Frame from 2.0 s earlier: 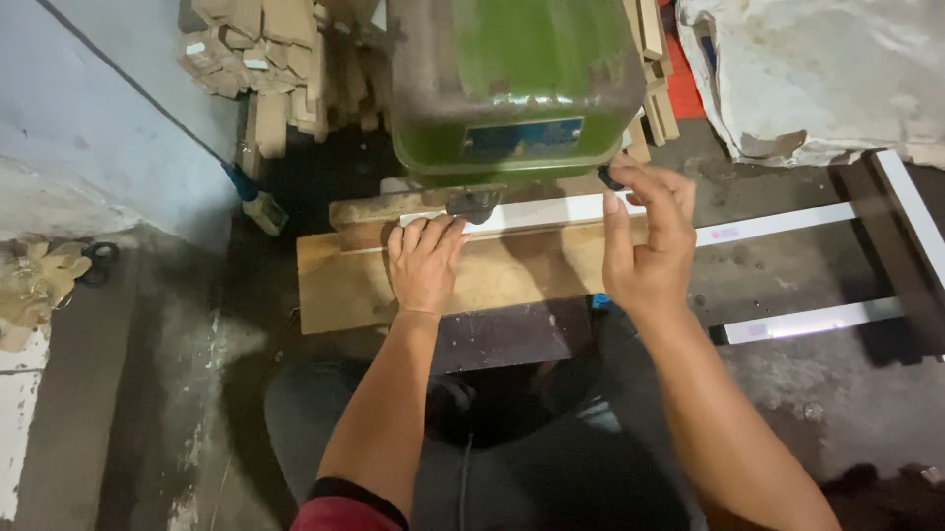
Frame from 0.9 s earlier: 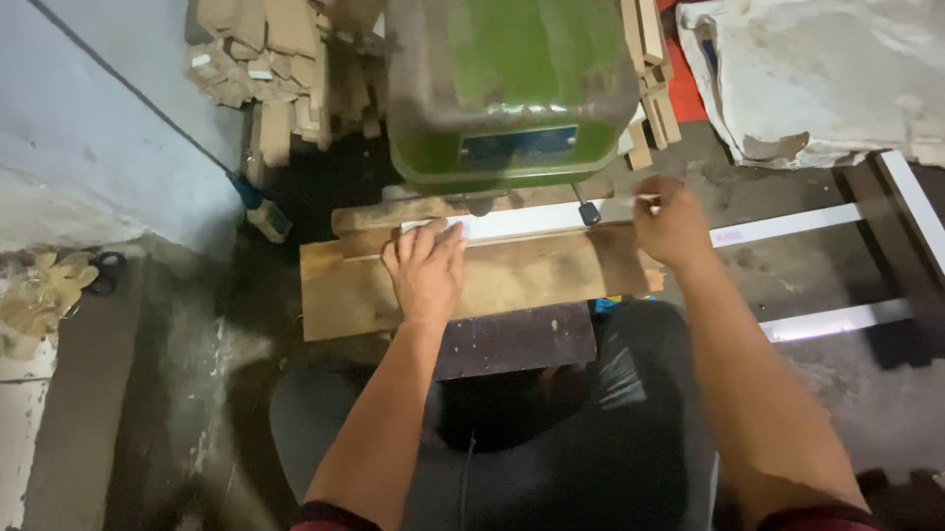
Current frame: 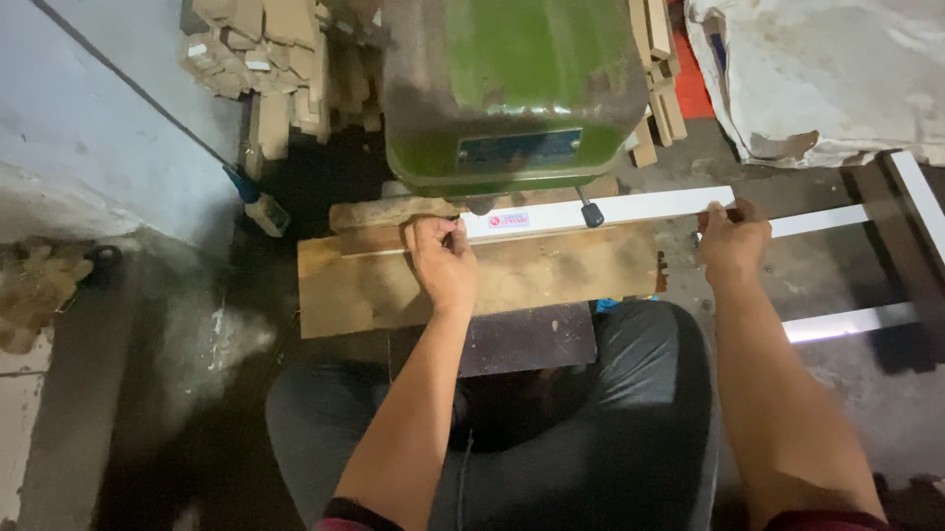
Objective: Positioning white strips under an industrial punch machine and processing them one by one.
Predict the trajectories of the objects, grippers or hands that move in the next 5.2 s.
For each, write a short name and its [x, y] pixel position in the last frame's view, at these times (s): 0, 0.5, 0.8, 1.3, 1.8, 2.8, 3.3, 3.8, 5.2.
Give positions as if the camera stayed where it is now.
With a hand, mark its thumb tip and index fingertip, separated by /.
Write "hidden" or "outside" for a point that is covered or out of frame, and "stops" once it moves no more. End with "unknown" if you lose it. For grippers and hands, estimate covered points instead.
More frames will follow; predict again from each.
white strip with pink label: [596, 211] [594, 215] [589, 212] [591, 214] [592, 218] [597, 222] [596, 223] [596, 224] [408, 235]
machine feed lever with black knobs: [591, 209] [581, 210] [594, 200] [618, 155] [610, 183] [640, 137] [604, 186] [589, 214] [587, 214]
left hand: [458, 224]/[449, 231] [453, 234]/[452, 237] [452, 235]/[451, 236] [452, 237]/[455, 231] [453, 230]/[451, 231] [457, 239]/[463, 238] [455, 235]/[456, 244] [450, 234]/[453, 240] [459, 244]/[451, 229]
right hand: [726, 201]/[724, 204] [574, 213]/[576, 231] [533, 118]/[536, 128] [614, 101]/[618, 47] [606, 215]/[616, 178] [635, 145]/[638, 120] [598, 103]/[593, 103] [732, 218]/[738, 217] [621, 204]/[600, 231]

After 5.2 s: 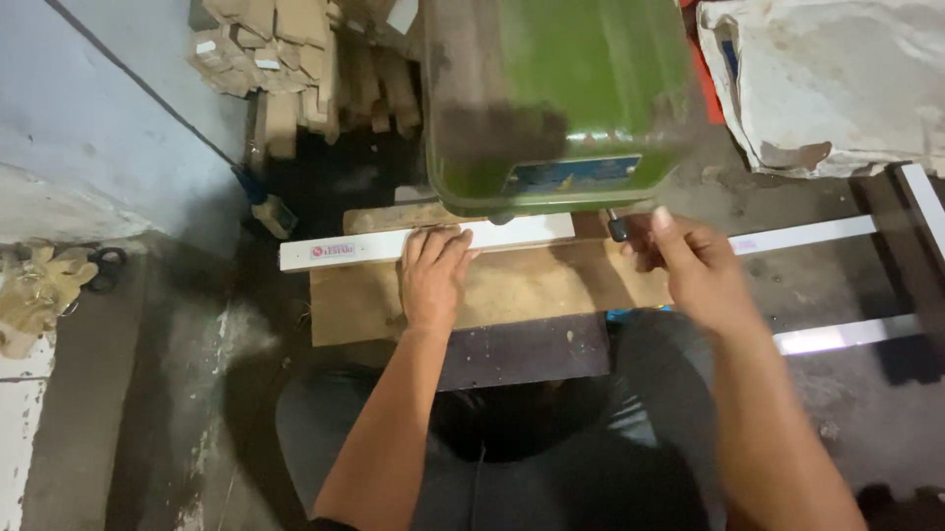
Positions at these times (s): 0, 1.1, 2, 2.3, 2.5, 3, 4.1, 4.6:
white strip with pink label: [427, 240] [430, 242] [429, 242] [430, 242] [429, 241] [431, 243] [366, 254] [366, 249]
machine feed lever with black knobs: [617, 226] [696, 154] [653, 203] [696, 150] [690, 114] [612, 222] stops
right hand: [651, 216]/[628, 242] [674, 144]/[683, 91] [655, 218]/[661, 199] [692, 151]/[698, 133] [688, 104]/[681, 74] [626, 213]/[617, 239] [514, 242]/[511, 241] [632, 222]/[618, 240]

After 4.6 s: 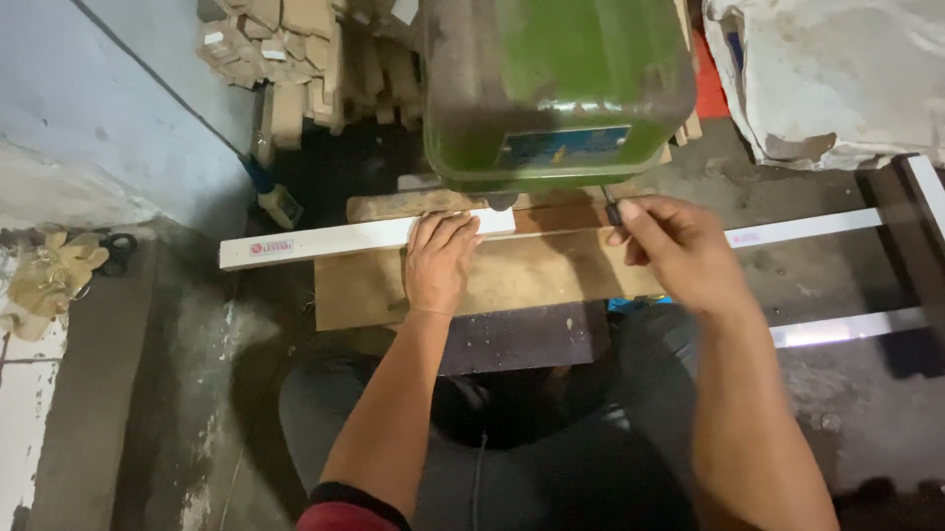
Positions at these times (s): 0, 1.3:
machine feed lever with black knobs: [614, 209] [641, 181]
right hand: [629, 205]/[615, 224] [650, 208]/[656, 179]

